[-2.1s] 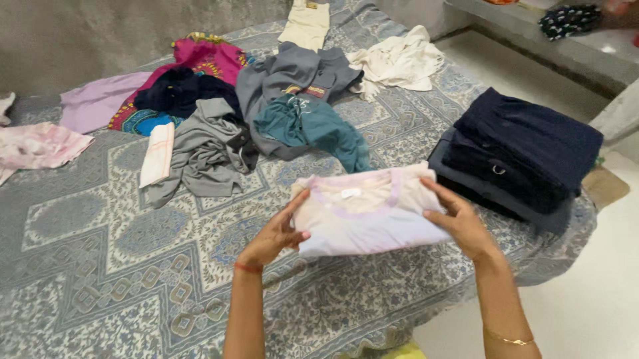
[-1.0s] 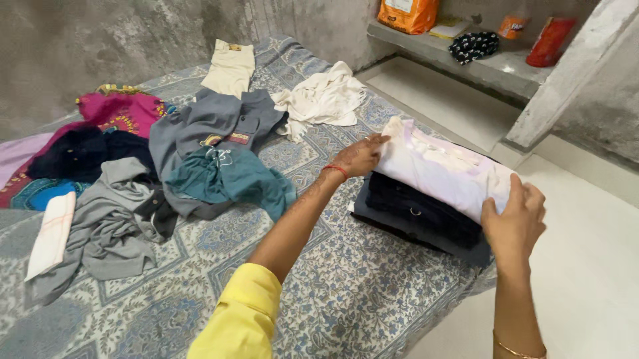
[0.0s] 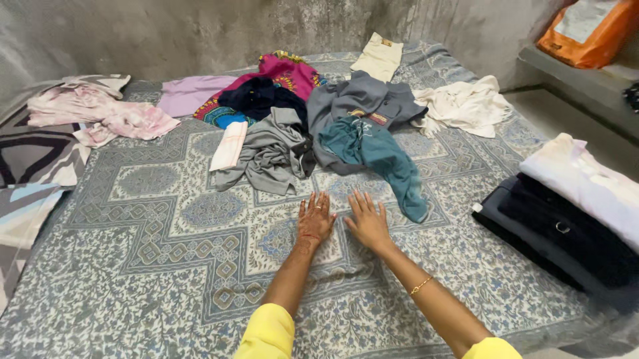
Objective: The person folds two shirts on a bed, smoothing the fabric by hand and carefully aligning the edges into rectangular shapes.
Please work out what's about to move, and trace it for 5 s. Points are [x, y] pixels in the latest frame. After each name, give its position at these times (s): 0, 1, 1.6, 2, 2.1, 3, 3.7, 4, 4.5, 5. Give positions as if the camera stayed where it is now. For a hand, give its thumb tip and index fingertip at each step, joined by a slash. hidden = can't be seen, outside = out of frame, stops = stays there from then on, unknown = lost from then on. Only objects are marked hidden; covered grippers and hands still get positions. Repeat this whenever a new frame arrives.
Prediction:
teal T-shirt: [374, 155] [370, 167] [360, 223] [342, 263] [335, 248] [340, 267] [324, 255] [324, 257] [329, 257] [329, 244]
left hand: [336, 215]/[326, 194] [355, 195]/[345, 173] [324, 227]/[323, 217] [295, 234]/[291, 230] [284, 223]/[275, 217] [267, 247]/[265, 244] [300, 275]/[293, 253] [290, 265]/[286, 263] [266, 253]/[260, 248] [244, 234]/[232, 202]
right hand: [347, 220]/[352, 197] [376, 184]/[375, 182] [389, 203]/[374, 211] [380, 259]/[373, 236] [385, 229]/[386, 215] [403, 240]/[404, 239] [382, 264]/[380, 236] [395, 252]/[390, 242] [413, 224]/[412, 220] [421, 214]/[420, 206]

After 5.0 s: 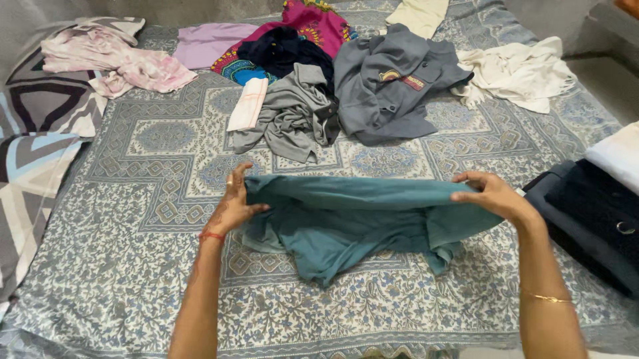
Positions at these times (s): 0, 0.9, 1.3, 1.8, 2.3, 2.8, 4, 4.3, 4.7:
teal T-shirt: [349, 219] [347, 192] [351, 199] [351, 213] [355, 243] [373, 232] [317, 230] [311, 229] [311, 233]
left hand: [261, 201]/[250, 166] [312, 202]/[282, 171] [295, 271]/[298, 243] [258, 258]/[274, 244] [276, 310]/[280, 298] [269, 290]/[264, 282] [172, 271]/[163, 274] [155, 293]/[152, 297] [242, 269]/[230, 254]
right hand: [454, 196]/[453, 186] [420, 178]/[428, 159] [431, 244]/[431, 220] [471, 253]/[460, 237] [473, 284]/[462, 263] [255, 207]/[249, 199] [206, 171]/[207, 161] [210, 209]/[195, 185] [259, 254]/[259, 227]

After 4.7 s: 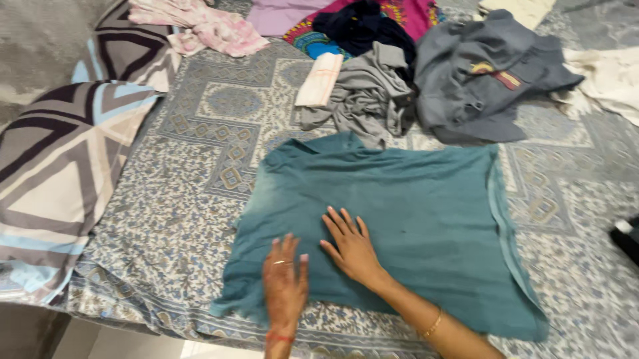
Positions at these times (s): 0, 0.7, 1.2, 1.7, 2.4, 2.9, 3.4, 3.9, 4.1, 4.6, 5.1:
left hand: [306, 258]/[295, 240] [383, 266]/[367, 238] [470, 228]/[464, 203] [359, 163]/[357, 153] [352, 157]/[346, 142] [348, 135]/[348, 125] [380, 171]/[373, 150] [398, 216]/[394, 194] [368, 228]/[362, 204] [397, 309]/[390, 269] [402, 322]/[399, 283]
right hand: [323, 244]/[326, 217] [504, 271]/[533, 258] [501, 276]/[525, 260] [490, 215]/[492, 210] [464, 157]/[468, 150] [466, 155]/[472, 134] [435, 169]/[449, 151] [409, 218]/[421, 198] [441, 243]/[463, 223] [422, 309]/[439, 271] [467, 333]/[450, 296]

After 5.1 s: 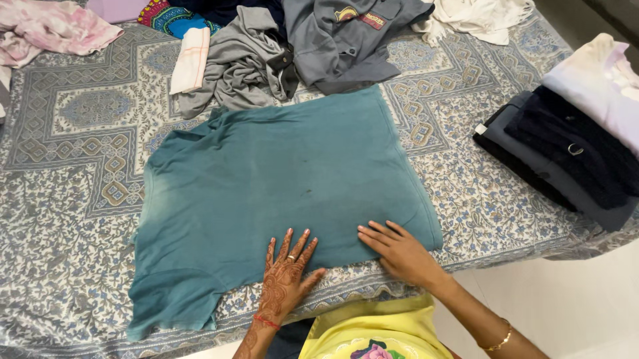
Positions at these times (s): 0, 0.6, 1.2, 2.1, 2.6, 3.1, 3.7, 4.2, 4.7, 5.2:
teal T-shirt: [285, 191] [285, 191] [282, 195] [280, 175] [280, 170] [281, 163] [281, 163] [274, 164] [287, 158] [281, 162]
left hand: [325, 271]/[314, 238] [331, 267]/[322, 237] [250, 283]/[252, 245] [188, 217]/[192, 202] [234, 198]/[220, 176] [303, 201]/[292, 179] [206, 268]/[199, 246] [161, 256]/[156, 234] [138, 208]/[132, 200] [154, 234]/[132, 213]
right hand: [382, 259]/[361, 233] [429, 243]/[400, 223] [439, 236]/[415, 223] [417, 164]/[419, 162] [391, 152]/[396, 141] [342, 183]/[353, 159] [362, 171]/[373, 149] [223, 216]/[191, 217] [211, 153]/[214, 154] [176, 171]/[168, 160]

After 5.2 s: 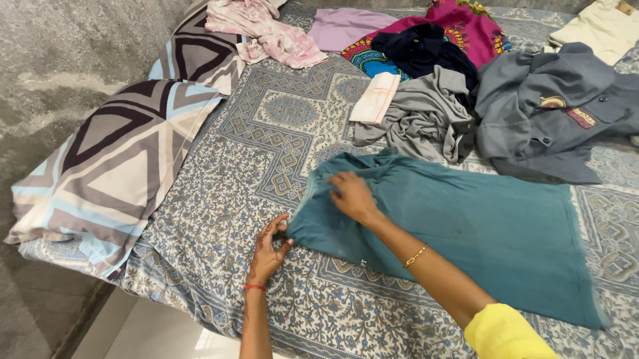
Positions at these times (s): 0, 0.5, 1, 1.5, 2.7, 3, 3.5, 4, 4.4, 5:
teal T-shirt: [439, 234] [438, 235] [441, 233] [437, 232] [433, 237] [435, 239] [429, 245] [433, 236] [437, 234] [427, 231]
left hand: [295, 241]/[287, 215] [280, 242]/[284, 221] [293, 242]/[282, 231] [283, 240]/[282, 227] [284, 240]/[281, 227] [301, 225]/[288, 213] [323, 230]/[305, 215] stops
right hand: [330, 193]/[328, 182] [297, 230]/[298, 228] [295, 233]/[291, 229] [331, 192]/[334, 180] [358, 195]/[367, 191] [350, 206]/[362, 197] [355, 204]/[360, 195] [322, 187]/[328, 175] [316, 178]/[320, 173] [368, 229]/[376, 204]

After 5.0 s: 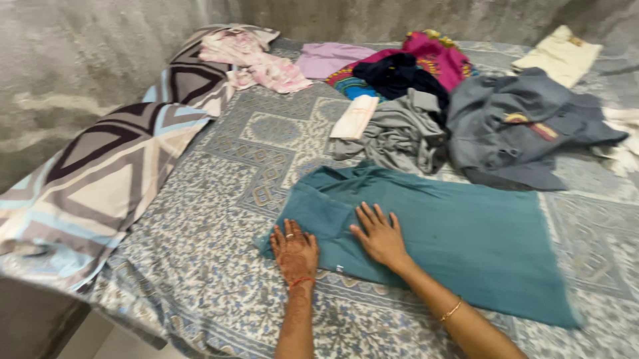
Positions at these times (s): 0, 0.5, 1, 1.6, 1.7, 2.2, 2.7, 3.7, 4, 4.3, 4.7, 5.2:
teal T-shirt: [409, 235] [409, 235] [409, 235] [401, 224] [404, 226] [405, 227] [409, 229] [405, 246] stops
left hand: [307, 233]/[290, 220] [307, 233]/[291, 221] [412, 195]/[404, 179] [410, 176]/[406, 170] [408, 174]/[405, 171] [408, 171]/[399, 162] [379, 174]/[387, 166] [435, 237]/[434, 213] [441, 243]/[434, 218] [443, 243]/[436, 217] [444, 243]/[435, 218] [332, 195]/[338, 193]
right hand: [352, 230]/[359, 207] [470, 217]/[485, 201] [469, 214]/[488, 198] [493, 190]/[505, 178] [495, 188]/[506, 177] [504, 188]/[511, 181] [523, 209]/[527, 203] [485, 241]/[494, 222] [474, 239]/[496, 221] [474, 240]/[495, 221] [474, 240]/[495, 221] [432, 229]/[443, 219]

